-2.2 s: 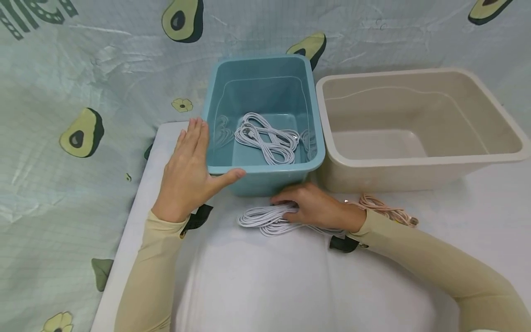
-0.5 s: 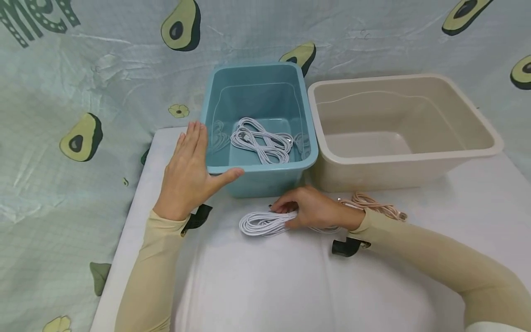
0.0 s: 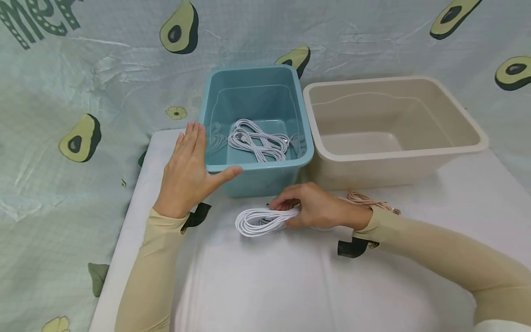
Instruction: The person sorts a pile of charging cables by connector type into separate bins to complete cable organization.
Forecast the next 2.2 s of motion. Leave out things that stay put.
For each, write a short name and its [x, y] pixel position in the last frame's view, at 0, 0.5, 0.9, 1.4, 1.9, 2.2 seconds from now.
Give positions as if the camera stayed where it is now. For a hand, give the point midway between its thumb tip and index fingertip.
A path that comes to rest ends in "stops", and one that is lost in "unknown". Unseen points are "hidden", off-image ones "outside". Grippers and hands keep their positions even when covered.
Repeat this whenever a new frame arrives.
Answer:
coiled white charging cable: [274, 219] [273, 220] [275, 214] [276, 174] [268, 127] [265, 104]
right hand: [274, 218] [276, 217] [280, 210] [284, 174] [278, 130] [273, 109]

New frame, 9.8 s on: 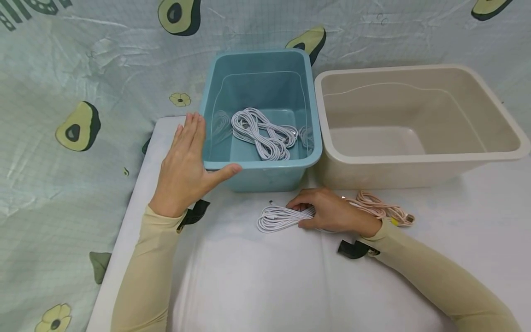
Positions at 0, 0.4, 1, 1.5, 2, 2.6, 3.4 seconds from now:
coiled white charging cable: [295, 217] [295, 218] [289, 219] [284, 219] [278, 233] [270, 248] [258, 163]
right hand: [289, 218] [289, 219] [285, 218] [285, 216] [282, 226] [281, 230] [272, 155]

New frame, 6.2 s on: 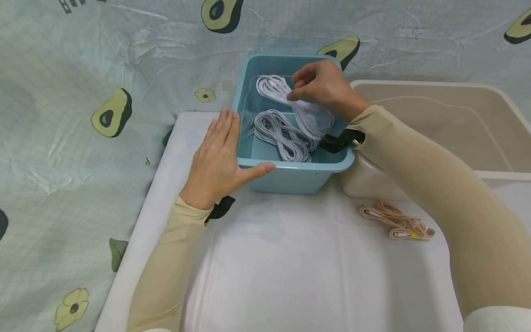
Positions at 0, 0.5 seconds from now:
coiled white charging cable: [295, 101] [287, 135]

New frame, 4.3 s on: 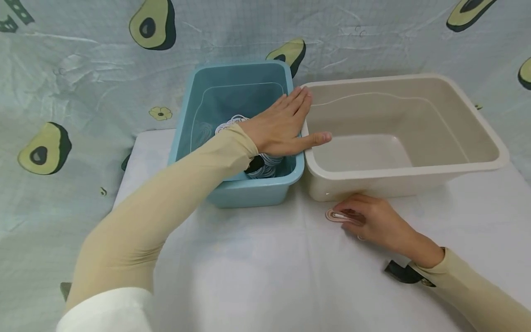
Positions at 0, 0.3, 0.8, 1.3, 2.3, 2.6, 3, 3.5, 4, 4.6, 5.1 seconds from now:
bundled pink charging cable: [347, 218] [344, 220] [342, 223] [342, 224] [335, 235] [335, 235] [335, 236] [341, 234] [349, 220] [365, 182] [364, 138]
right hand: [337, 220] [335, 222] [332, 226] [336, 228] [326, 238] [325, 237] [326, 236] [331, 236] [338, 223] [358, 183] [359, 141]

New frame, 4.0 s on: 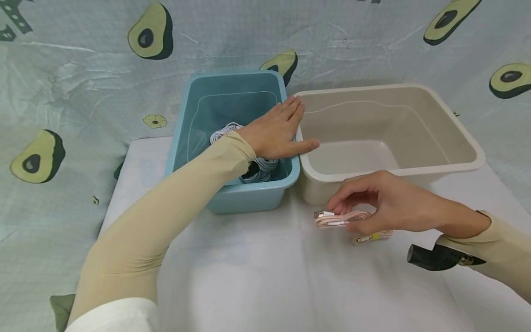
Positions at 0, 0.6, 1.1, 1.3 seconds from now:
bundled pink charging cable: [344, 219] [357, 181] [354, 140] [353, 126]
right hand: [334, 221] [351, 181] [350, 142] [351, 129]

